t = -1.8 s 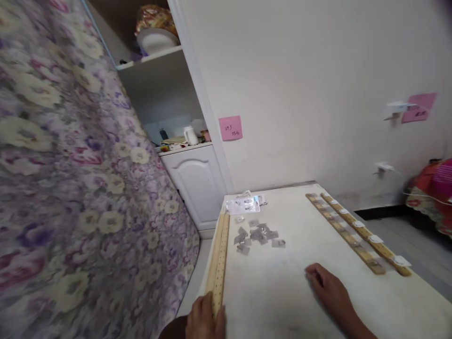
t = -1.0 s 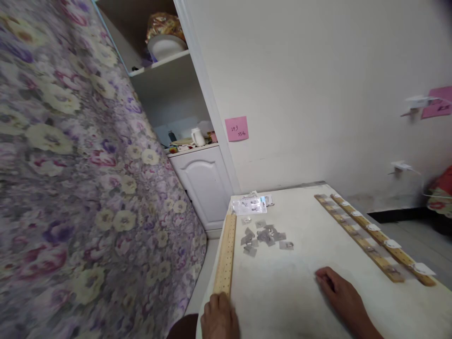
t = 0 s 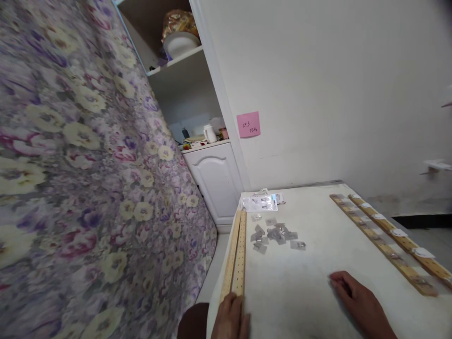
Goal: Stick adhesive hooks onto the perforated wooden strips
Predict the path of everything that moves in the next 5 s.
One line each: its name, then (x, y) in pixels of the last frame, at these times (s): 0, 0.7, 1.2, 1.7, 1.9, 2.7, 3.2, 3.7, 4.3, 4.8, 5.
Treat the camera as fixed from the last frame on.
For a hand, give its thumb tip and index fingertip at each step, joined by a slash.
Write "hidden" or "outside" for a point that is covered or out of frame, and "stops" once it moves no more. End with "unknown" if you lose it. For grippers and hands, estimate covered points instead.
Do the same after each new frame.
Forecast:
perforated wooden strip: (240, 266) (247, 260) (319, 262) (327, 294) (322, 289) (319, 283) (318, 281) (316, 284) (314, 287) stops
clear adhesive hook: (298, 245) (298, 245) (298, 245) (298, 245) (298, 245) (298, 245) (298, 245) (297, 240) (263, 271) (256, 285) (256, 285)
left hand: (243, 313)/(243, 298) (246, 292)/(239, 272) unknown
right hand: (333, 280)/(332, 282) (332, 279)/(331, 280) (306, 275)/(306, 270) (328, 308)/(305, 283) (326, 302)/(305, 283) (328, 292)/(308, 277) (313, 253)/(309, 248) (305, 246)/(304, 249) (266, 281)/(269, 283) (259, 293)/(262, 294) (261, 300)/(261, 297)

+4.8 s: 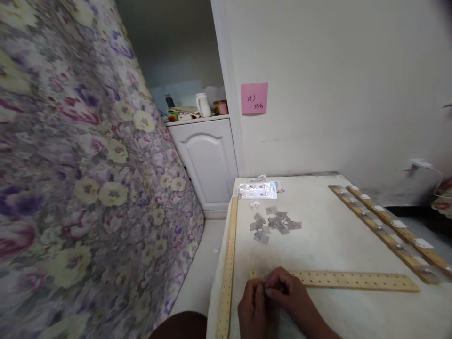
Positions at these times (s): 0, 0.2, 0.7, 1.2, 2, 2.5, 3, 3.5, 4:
clear adhesive hook: (264, 282) (264, 283) (267, 285) (257, 272) stops
left hand: (263, 283)/(268, 289) (262, 281)/(264, 293) (261, 287)/(263, 301) (255, 289)/(249, 277) (254, 282)/(254, 277) (254, 280)/(254, 278) (254, 281)/(257, 279) (254, 281)/(259, 282) (254, 283)/(259, 285)
right hand: (269, 292)/(272, 292) (272, 299)/(271, 296) (269, 272)/(266, 272) (259, 263)/(257, 262) (258, 264)/(255, 263) (257, 264)/(255, 263) (258, 264)/(256, 263) (260, 273)/(256, 264) (261, 276)/(256, 264)

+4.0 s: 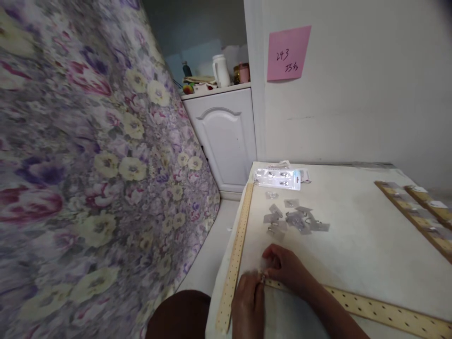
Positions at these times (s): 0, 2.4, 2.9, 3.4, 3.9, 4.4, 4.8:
clear adhesive hook: (276, 233) (274, 232) (277, 235) (285, 251) (283, 267) (280, 267) (278, 266)
right hand: (270, 274)/(266, 261) (281, 240)/(282, 234) (285, 238)/(282, 236) (285, 247)/(284, 248) (283, 266)/(278, 266) (279, 264)/(276, 266) (279, 264)/(273, 262)

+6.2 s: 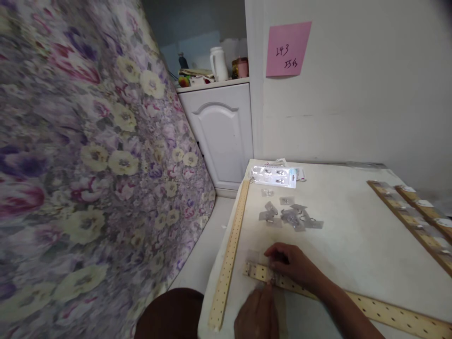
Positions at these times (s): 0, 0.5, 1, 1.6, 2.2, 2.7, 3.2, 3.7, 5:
left hand: (269, 306)/(270, 285) (269, 304)/(270, 284) (269, 305)/(270, 284) (269, 304)/(270, 284) (269, 303)/(271, 285) (272, 288)/(276, 284) (270, 284)/(275, 283) (270, 284)/(275, 288) (274, 298)/(273, 296)
right hand: (274, 266)/(267, 259) (275, 266)/(267, 260) (276, 265)/(267, 260) (277, 266)/(268, 260) (278, 267)/(268, 259) (278, 269)/(268, 259) (278, 270)/(269, 259) (279, 275)/(268, 259) (342, 293)/(337, 294)

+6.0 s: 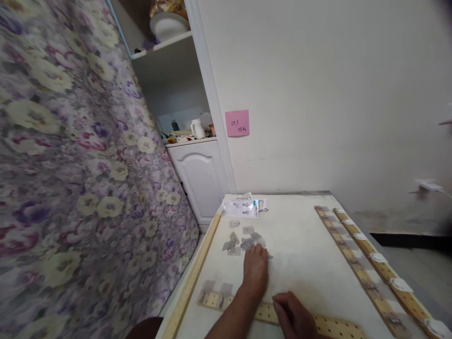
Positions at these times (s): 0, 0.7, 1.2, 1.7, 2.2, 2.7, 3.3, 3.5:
clear adhesive hook: (266, 253) (277, 298) (261, 321) (256, 327) (254, 331) outside (248, 303) (243, 300)
left hand: (262, 258)/(266, 258) (273, 313)/(283, 315) (256, 323)/(260, 326) (253, 321)/(248, 328) (251, 319)/(253, 315) (251, 330)/(254, 326) (238, 338)/outside (238, 334)/(241, 336)

